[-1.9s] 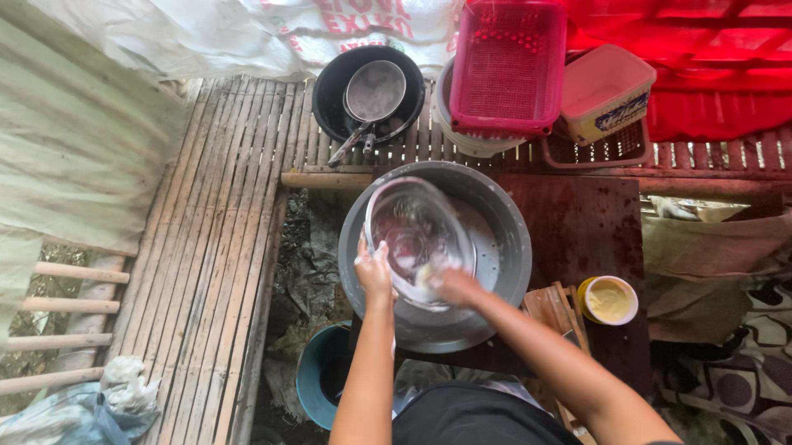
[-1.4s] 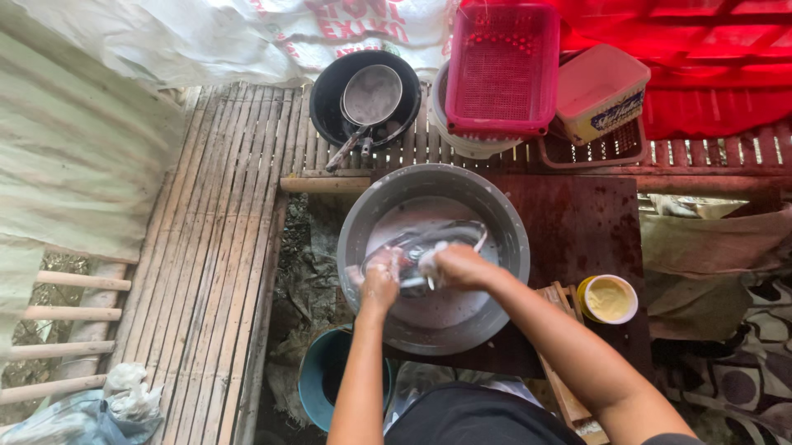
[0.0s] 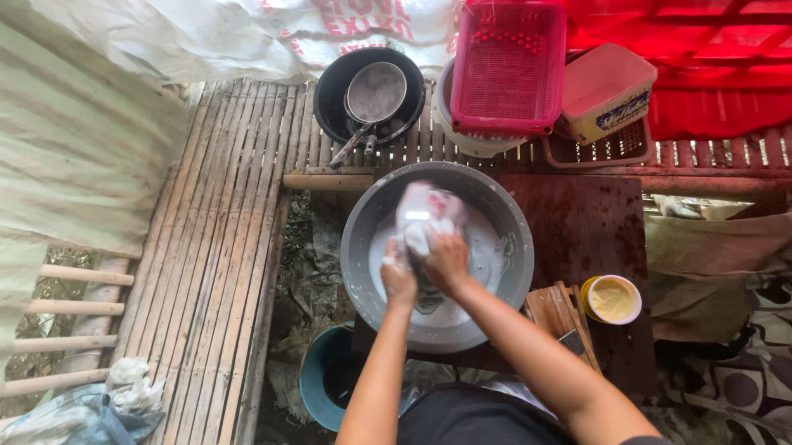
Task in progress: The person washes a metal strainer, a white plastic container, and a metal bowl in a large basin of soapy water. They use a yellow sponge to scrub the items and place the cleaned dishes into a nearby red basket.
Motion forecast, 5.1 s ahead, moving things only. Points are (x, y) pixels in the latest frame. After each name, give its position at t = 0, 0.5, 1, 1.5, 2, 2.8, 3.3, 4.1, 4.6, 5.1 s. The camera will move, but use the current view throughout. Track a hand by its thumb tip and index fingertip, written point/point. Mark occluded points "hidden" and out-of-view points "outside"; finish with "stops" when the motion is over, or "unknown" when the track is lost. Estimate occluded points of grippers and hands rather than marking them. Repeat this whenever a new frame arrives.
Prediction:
shiny metal bowl: (431, 241) (455, 261) (458, 271) (433, 265) (432, 253) (447, 262) (447, 261) (426, 236) (434, 215) (415, 165)
yellow sponge: (433, 230) (430, 233) (443, 223) (460, 243) (471, 215) (459, 195) (431, 226) (454, 247) (455, 253) (457, 259)
left hand: (402, 246)/(403, 240) (416, 258)/(418, 252) (430, 259)/(435, 250) (396, 249)/(398, 257) (385, 256)/(383, 243) (422, 255)/(422, 256) (420, 262)/(421, 263) (428, 247)/(416, 251) (443, 267)/(444, 251) (411, 223)/(419, 216)
right hand: (418, 245)/(427, 228) (422, 253)/(415, 232) (434, 231)/(433, 223) (465, 246)/(458, 239) (465, 213)/(463, 206) (447, 204)/(440, 200) (421, 240)/(412, 217) (452, 245)/(454, 235) (486, 223)/(475, 222) (453, 242)/(448, 242)

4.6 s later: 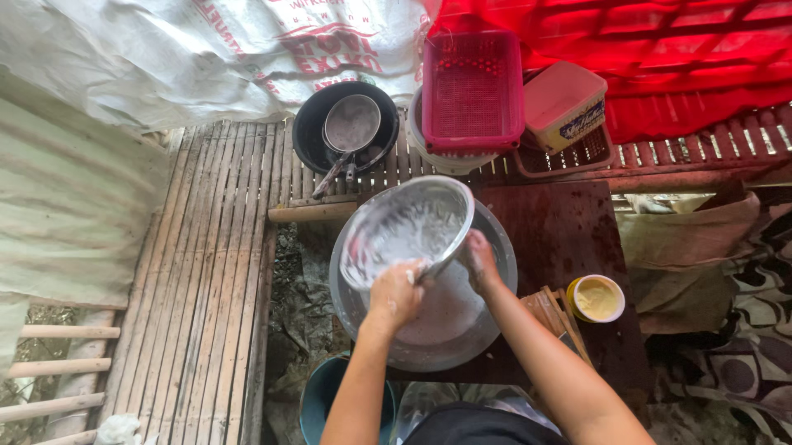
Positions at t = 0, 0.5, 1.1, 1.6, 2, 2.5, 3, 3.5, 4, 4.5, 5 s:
shiny metal bowl: (408, 232) (389, 186) (354, 125) (354, 117) (350, 122) (375, 90) stops
yellow sponge: (442, 266) (444, 271) (458, 263) (457, 268) (459, 269) (466, 250) (501, 209) (432, 267) (438, 258) (465, 257) (488, 257)
white plastic cracker tub: (564, 108) (564, 108) (564, 108) (564, 108) (564, 108) (564, 108) (564, 108) (564, 108) (556, 109) (620, 107) (522, 166)
left hand: (427, 281)/(427, 265) (393, 240)/(402, 233) (363, 175)/(365, 172) (359, 156)/(360, 157) (357, 156)/(357, 156) (397, 151)/(394, 145) (536, 114)/(535, 113) (546, 125)/(547, 105) (544, 127)/(542, 126) (577, 105)/(571, 105) (458, 171)/(456, 168)
right hand: (468, 234)/(458, 234) (439, 256)/(435, 256) (451, 272)/(464, 250) (454, 278)/(461, 258) (459, 278)/(463, 262) (467, 258)/(466, 244) (492, 208)/(492, 208) (478, 233)/(477, 222) (477, 235)/(476, 225) (482, 231)/(482, 217) (487, 227)/(483, 218)

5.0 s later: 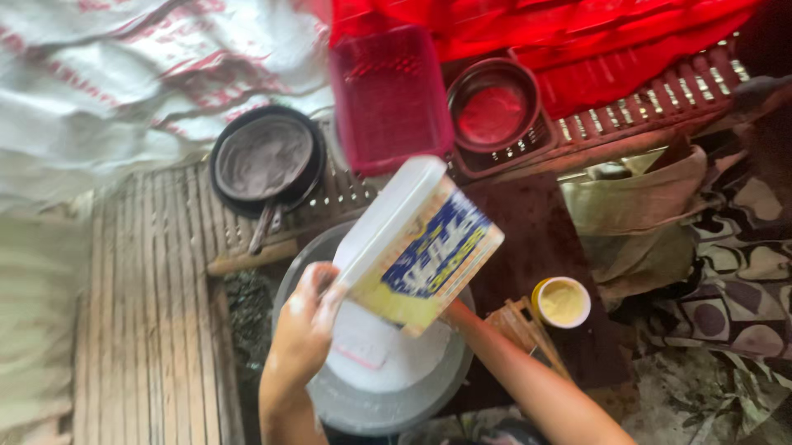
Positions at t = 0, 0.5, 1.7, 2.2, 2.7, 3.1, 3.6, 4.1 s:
yellow sponge: (422, 305) (446, 293) (543, 294) (535, 313) (536, 305) (514, 301) (415, 330) (405, 308)
white plastic cracker tub: (417, 247) (360, 307) (351, 329) (346, 332) (346, 332) (352, 337) (339, 327) (357, 321)
left hand: (337, 287)/(337, 276) (386, 355)/(380, 348) (404, 384)/(397, 369) (321, 400)/(301, 399) (395, 386)/(371, 363) (375, 381)/(362, 362) (309, 375)/(308, 367) (323, 365)/(324, 351)
right hand: (408, 287)/(402, 275) (433, 311)/(435, 301) (534, 298)/(553, 285) (528, 319)/(539, 299) (537, 313)/(546, 298) (524, 307)/(523, 292) (408, 346)/(405, 334) (401, 323)/(413, 304)

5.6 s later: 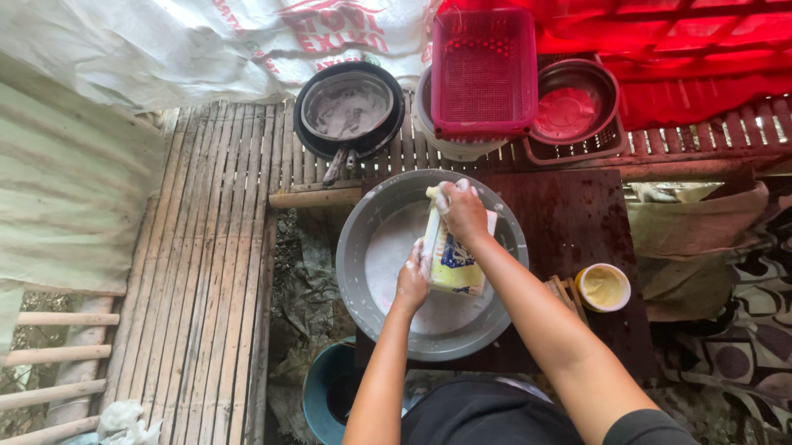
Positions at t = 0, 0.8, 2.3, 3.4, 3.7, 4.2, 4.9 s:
yellow sponge: (437, 194) hidden (445, 211) (486, 250) hidden hidden hidden
white plastic cracker tub: (457, 250) (450, 244) (453, 263) (433, 262) (431, 260) (425, 260) (451, 257)
pink scrub brush: hidden hidden hidden (375, 266) (359, 247) (448, 210) (465, 204)
left hand: (427, 255)/(420, 240) (425, 238)/(416, 219) (403, 246)/(407, 245) (379, 277)/(371, 281) (352, 259)/(344, 263) (414, 263)/(388, 224) (433, 250)/(417, 240)
right hand: (439, 199)/(441, 191) (492, 238)/(491, 242) (441, 218)/(447, 205) (479, 253)/(483, 245) (483, 236)/(489, 222) (433, 228)/(453, 189) (453, 225)/(462, 213)

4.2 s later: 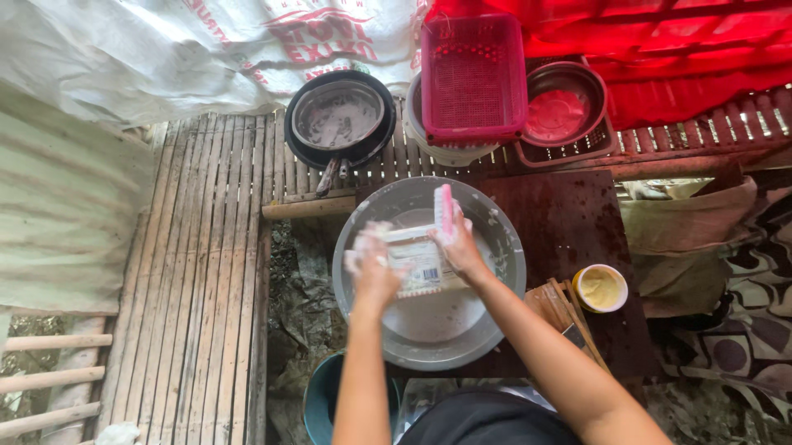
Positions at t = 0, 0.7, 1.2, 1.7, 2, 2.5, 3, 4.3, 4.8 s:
white plastic cracker tub: (421, 262) (447, 259) (454, 249) (453, 246) (453, 252) (453, 256) (409, 288) (462, 257) (452, 262)
pink scrub brush: (444, 213) (461, 206) (438, 226) (431, 239) (443, 230) (460, 235) (436, 241) (432, 240) (439, 232)
left hand: (410, 266)/(384, 227) (429, 253)/(413, 243) (424, 250)/(416, 243) (423, 253)/(413, 237) (425, 247)/(411, 236) (424, 250)/(411, 245) (419, 237)/(414, 241) (408, 237)/(408, 241) (408, 241)/(407, 247)
right hand: (429, 231)/(448, 192) (449, 227)/(458, 216) (431, 241)/(442, 225) (429, 260)/(426, 237) (437, 256)/(434, 238) (451, 258)/(457, 248) (439, 264)/(439, 246) (429, 263)/(431, 240) (436, 250)/(436, 231)

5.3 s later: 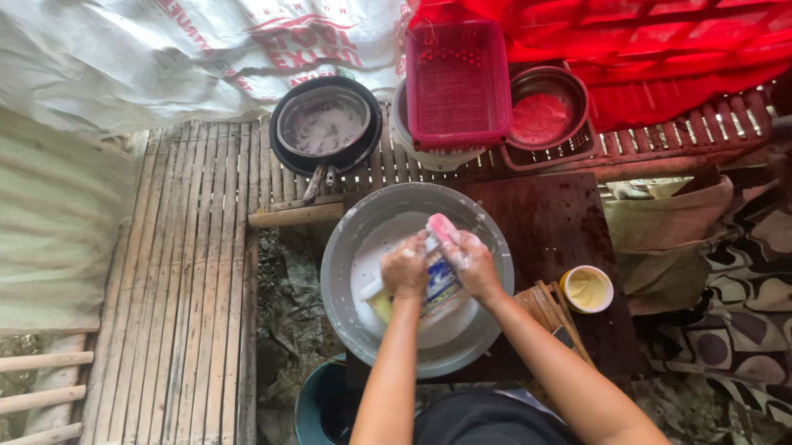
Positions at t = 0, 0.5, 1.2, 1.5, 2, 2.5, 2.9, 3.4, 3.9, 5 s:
white plastic cracker tub: (415, 282) (435, 273) (426, 278) (429, 277) (420, 275) (432, 274) (413, 289) (438, 261) (429, 272) (422, 237)
pink scrub brush: (447, 236) (412, 253) (444, 225) (416, 249) (431, 223) (450, 222) (436, 234) (423, 236) (435, 220) (423, 253)
left hand: (421, 236)/(417, 246) (387, 248)/(391, 247) (378, 257)/(384, 270) (379, 257)/(384, 261) (378, 253)/(381, 259) (405, 239)/(401, 251) (411, 236)/(408, 243) (378, 255)/(387, 258) (383, 263)/(386, 260) (395, 247)/(397, 254)
right hand: (448, 246)/(448, 239) (415, 279)/(413, 260) (437, 235)/(444, 231) (415, 269)/(416, 251) (427, 244)/(429, 225) (450, 232)/(453, 229) (442, 248)/(439, 230) (427, 262)/(427, 247) (432, 240)/(434, 228) (433, 269)/(432, 251)

